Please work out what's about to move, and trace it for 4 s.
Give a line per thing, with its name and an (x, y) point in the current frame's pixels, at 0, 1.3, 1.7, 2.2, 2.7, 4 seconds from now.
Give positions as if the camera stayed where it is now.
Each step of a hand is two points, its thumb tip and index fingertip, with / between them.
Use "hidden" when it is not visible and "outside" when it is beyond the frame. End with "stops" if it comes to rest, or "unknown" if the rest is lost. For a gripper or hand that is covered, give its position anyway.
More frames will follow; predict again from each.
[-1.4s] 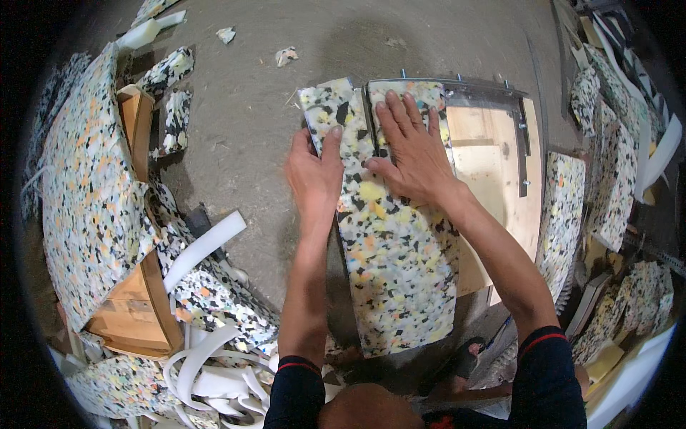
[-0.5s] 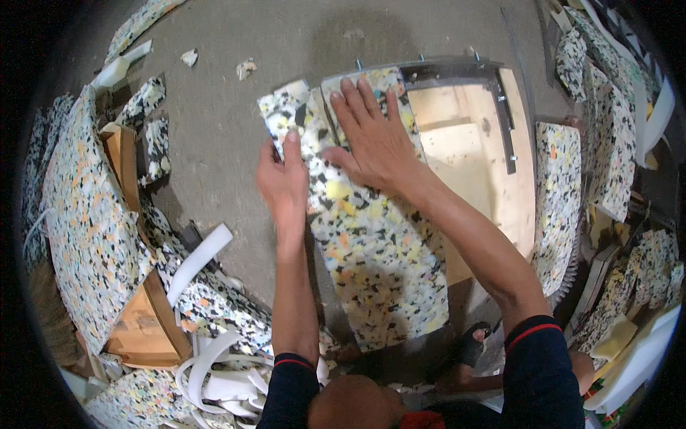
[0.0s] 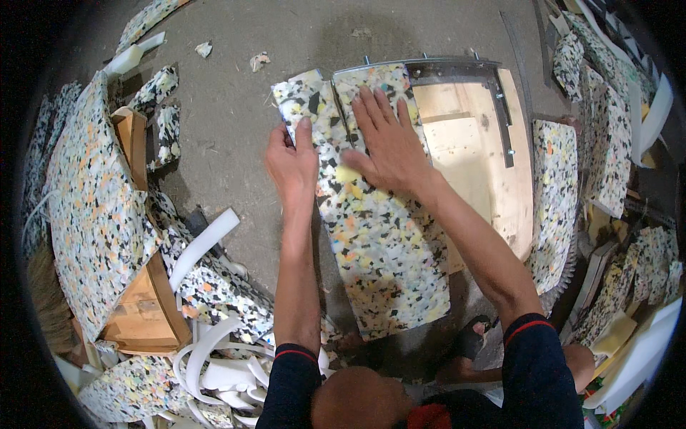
left hand: (304, 120)/(297, 128) (317, 124)/(305, 125) (330, 116)/(315, 118) (339, 110)/(308, 108) (309, 85)/(309, 78) (371, 266)/(353, 251)
right hand: (339, 149)/(358, 95) (341, 163)/(360, 107) (349, 159)/(367, 101) (367, 142)/(374, 95) (345, 117)/(362, 75) (366, 172)/(365, 128)

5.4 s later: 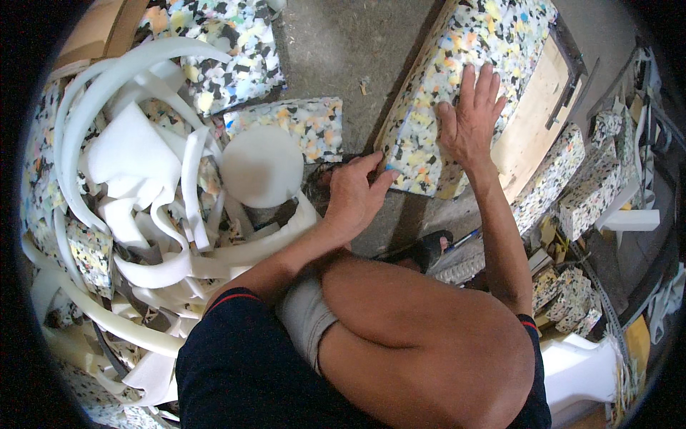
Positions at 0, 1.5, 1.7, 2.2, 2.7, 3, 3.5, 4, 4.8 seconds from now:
speckled foam sheet with a slit: (466, 86) (604, 151) (612, 141) (622, 140) (628, 161) (626, 162) (622, 157) (635, 122) (642, 84)
plywood panel with metal bracket: (533, 118) (600, 126) (606, 131) (614, 139) (612, 151) (610, 152) (614, 154) (615, 150) (589, 120)
left hand: (392, 174)/(378, 156) (633, 45)/(536, 35) unknown
right hand: (437, 102)/(468, 67) (641, 230)/(638, 201) (615, 236)/(627, 204) (622, 232)/(632, 214) (618, 231)/(632, 220) (619, 238)/(629, 222) (615, 241)/(630, 218) (618, 228)/(632, 204) unknown

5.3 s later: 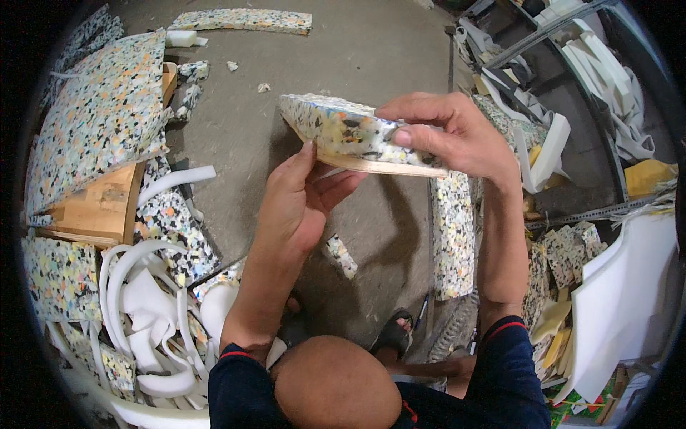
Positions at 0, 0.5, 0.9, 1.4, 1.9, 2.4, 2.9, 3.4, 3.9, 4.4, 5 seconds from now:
speckled foam sheet with a slit: (348, 123) (335, 132) (325, 190) (325, 202) (319, 205) (318, 204) (322, 201) (320, 202) (285, 202) (287, 180) (292, 176)
plywood panel with metal bracket: (381, 166) (378, 180) (382, 185) (376, 188) (377, 180) (377, 180) (377, 180) (376, 182) (322, 151) (323, 137) (328, 140)
left hand: (305, 141)/(331, 137) (299, 148)/(328, 146) (299, 254)/(313, 270) (299, 250)/(277, 245) (309, 256)/(291, 264) (314, 266)/(290, 262) (308, 246)/(272, 233) (307, 206)/(286, 209) (322, 254)/(301, 250) (257, 197)/(258, 168) (242, 175)/(245, 161)
right hand: (392, 137)/(380, 118) (376, 159)/(365, 140) (339, 287)/(332, 274) (321, 145)/(344, 106) (291, 173)/(311, 141) (270, 165)/(286, 129) (280, 153)/(301, 119) (389, 163)/(397, 178) (324, 126)/(334, 125) (272, 208)/(271, 172) (256, 177)/(251, 155)

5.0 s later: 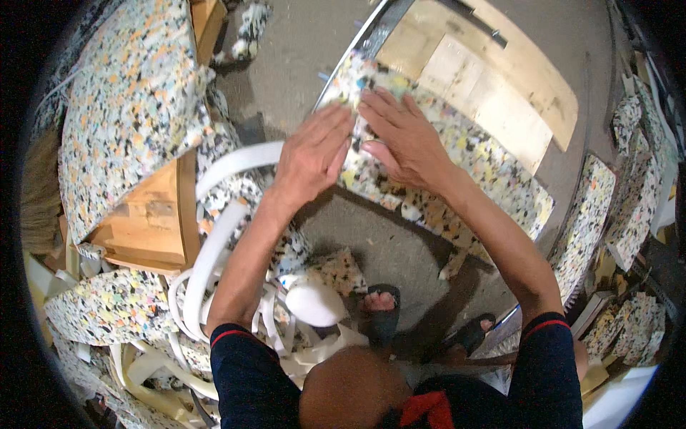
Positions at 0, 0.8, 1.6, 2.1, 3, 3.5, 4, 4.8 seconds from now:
speckled foam sheet with a slit: (423, 156) (423, 156) (423, 156) (423, 156) (430, 161) (430, 157) (435, 164) (435, 164)
plywood panel with metal bracket: (482, 97) (482, 97) (482, 97) (482, 97) (488, 109) (488, 107) (501, 106) (501, 106)
left hand: (345, 144)/(350, 121) (334, 143)/(340, 127) (310, 145)/(294, 126) (325, 148)/(317, 131) (363, 151)/(366, 127) (364, 151)/(358, 103) (358, 124)/(340, 81) (376, 96)/(358, 58)
right hand: (368, 148)/(360, 111) (347, 89)/(358, 49) (334, 157)/(345, 105) (341, 172)/(347, 110) (388, 178)/(388, 143) (381, 165)/(400, 122) (422, 126)/(443, 92) (383, 120)/(404, 81)

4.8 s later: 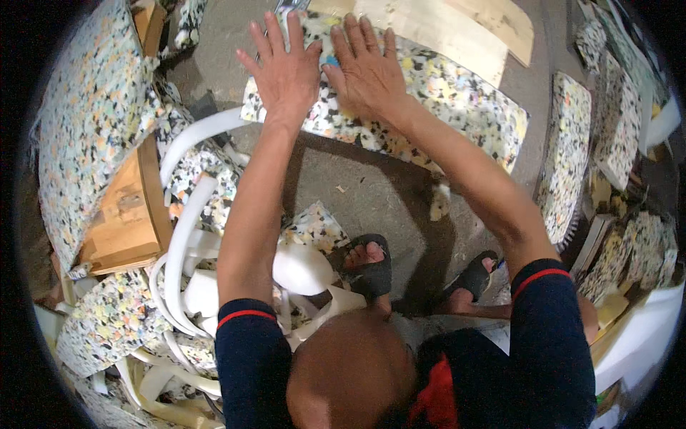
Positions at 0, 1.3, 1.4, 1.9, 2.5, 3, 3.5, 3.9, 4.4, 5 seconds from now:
speckled foam sheet with a slit: (391, 97) (391, 97) (391, 97) (391, 97) (391, 97) (403, 103) (396, 99) (402, 99) (429, 84) (429, 84)
plywood panel with metal bracket: (445, 32) (445, 32) (445, 32) (445, 32) (445, 32) (450, 31) (442, 26) (434, 21) (451, 18) (451, 18)
left hand: (315, 45)/(289, 15) (344, 68)/(326, 33) (344, 67)/(326, 33) (337, 62)/(308, 24) (322, 43)/(284, 17) (314, 34)/(275, 9) (248, 42)/(235, 64) (265, 51)/(255, 78) (403, 145)/(386, 101) (386, 169)/(382, 125)
right hand: (324, 63)/(339, 24) (370, 97)/(401, 47) (365, 92)/(393, 47) (422, 122)/(450, 86) (420, 118)/(447, 83) (462, 111)/(497, 93) (495, 135)/(507, 139) (517, 115)/(525, 126) (524, 101)/(554, 86) (461, 115)/(482, 88)

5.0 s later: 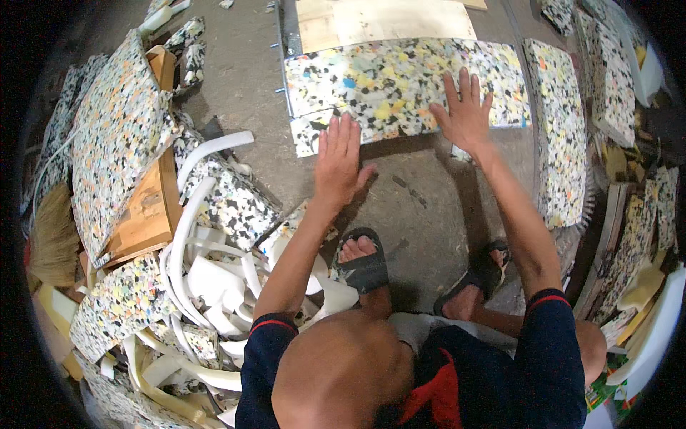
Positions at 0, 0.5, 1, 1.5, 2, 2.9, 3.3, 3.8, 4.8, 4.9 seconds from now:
metal glue spray gun: (555, 303) (555, 303) (555, 303) (550, 263) (495, 114) (393, 103) (384, 104) (367, 100) (346, 116) (347, 116)
left hand: (369, 165)/(355, 124) (333, 154)/(325, 127) (320, 161)/(308, 127) (367, 167)/(351, 127) (383, 165)/(365, 126) (401, 154)/(392, 129) (398, 150)/(392, 127) (374, 154)/(358, 126) (355, 157)/(343, 132) (356, 158)/(344, 132)
right hand: (434, 104)/(448, 74) (553, 261)/(556, 243) (517, 324)/(510, 331) (571, 294)/(568, 296) (547, 146)/(528, 107) (411, 130)/(419, 97) (406, 134)/(423, 105) (386, 127)/(408, 93) (358, 137)/(387, 112) (360, 136)/(388, 111)

